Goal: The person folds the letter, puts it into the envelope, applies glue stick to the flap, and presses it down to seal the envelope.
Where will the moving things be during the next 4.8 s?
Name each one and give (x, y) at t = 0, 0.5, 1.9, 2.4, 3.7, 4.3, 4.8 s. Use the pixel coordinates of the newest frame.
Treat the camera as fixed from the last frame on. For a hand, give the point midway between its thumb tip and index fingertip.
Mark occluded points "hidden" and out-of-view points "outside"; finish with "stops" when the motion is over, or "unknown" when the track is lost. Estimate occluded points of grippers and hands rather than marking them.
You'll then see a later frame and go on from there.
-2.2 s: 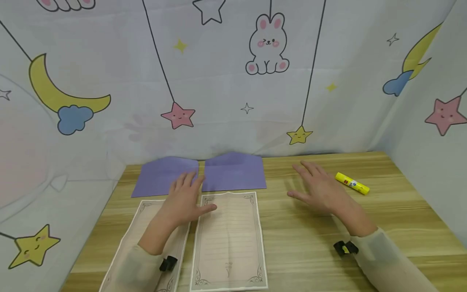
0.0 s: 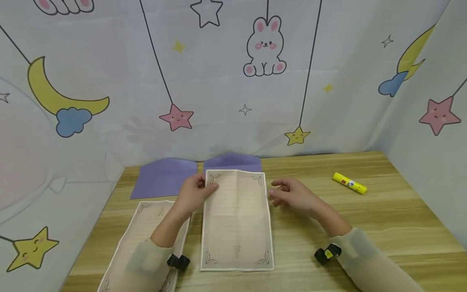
cream letter paper with ornate border: (237, 217) (254, 209) (259, 195) (257, 193) (262, 216) (257, 194) (258, 192)
left hand: (210, 186) (225, 178) (234, 191) (231, 185) (243, 201) (235, 192) (233, 187)
right hand: (266, 187) (267, 187) (275, 173) (272, 179) (260, 183) (271, 177) (274, 179)

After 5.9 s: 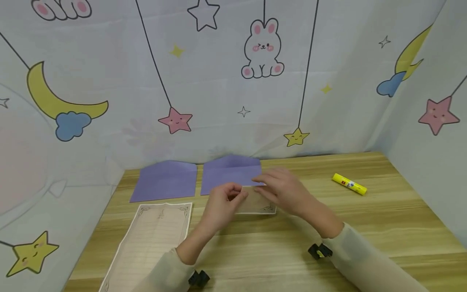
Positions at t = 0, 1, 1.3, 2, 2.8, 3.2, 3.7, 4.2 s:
cream letter paper with ornate border: (255, 202) (262, 195) (260, 202) (255, 198) (243, 176) (252, 175) (264, 171) (280, 173)
left hand: (243, 192) (243, 200) (246, 193) (239, 185) (219, 177) (232, 183) (232, 183) (216, 177)
right hand: (250, 187) (252, 180) (248, 185) (254, 184) (266, 173) (255, 178) (270, 170) (287, 169)

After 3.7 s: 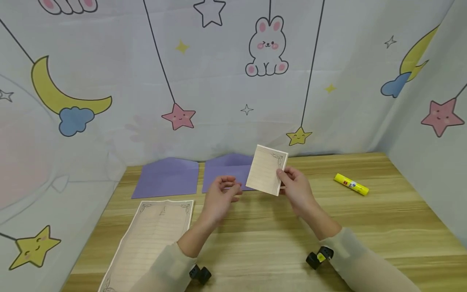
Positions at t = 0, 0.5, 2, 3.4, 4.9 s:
cream letter paper with ornate border: (266, 170) (283, 172) (288, 178) (282, 178) (271, 183)
purple envelope: (231, 169) (231, 169) (249, 209) (248, 193) (252, 191)
left hand: (234, 181) (218, 175) (226, 194) (222, 177) (226, 177)
right hand: (272, 169) (289, 168) (294, 172) (288, 173) (271, 178)

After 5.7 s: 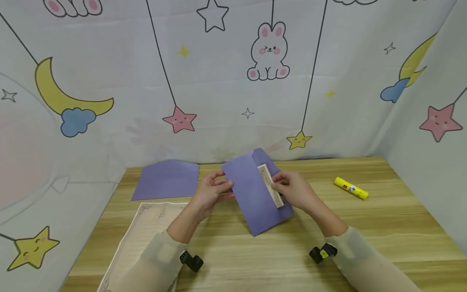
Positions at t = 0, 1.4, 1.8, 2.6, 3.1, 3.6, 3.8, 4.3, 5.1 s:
purple envelope: (255, 193) (258, 187) (260, 188) (260, 191) (255, 183) (246, 174) (248, 176) (256, 184) (261, 203)
left hand: (229, 178) (234, 182) (235, 182) (235, 183) (229, 181) (229, 181) (232, 183) (220, 181) (224, 204)
right hand: (267, 183) (264, 182) (266, 184) (265, 186) (272, 179) (278, 180) (272, 186) (281, 185) (287, 197)

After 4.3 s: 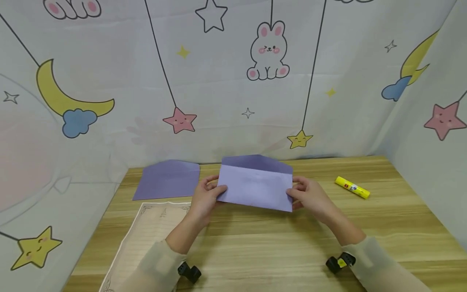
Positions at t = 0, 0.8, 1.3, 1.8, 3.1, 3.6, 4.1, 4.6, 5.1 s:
purple envelope: (256, 184) (262, 202) (262, 204) (262, 205) stops
yellow glue stick: (352, 187) (352, 187) (352, 187) (352, 187) (352, 187) (345, 183) (328, 171) (286, 177) (258, 183)
yellow glue stick cap: (340, 181) (340, 181) (340, 181) (340, 181) (340, 181) (339, 181) (323, 166) (289, 164) (267, 176)
left hand: (220, 181) (224, 204) (225, 206) (225, 204) (224, 182) (226, 183) (226, 183) (235, 182) (249, 183)
right hand: (281, 184) (288, 197) (287, 200) (288, 200) (339, 180) (336, 182) (319, 169) (283, 167) (257, 177)

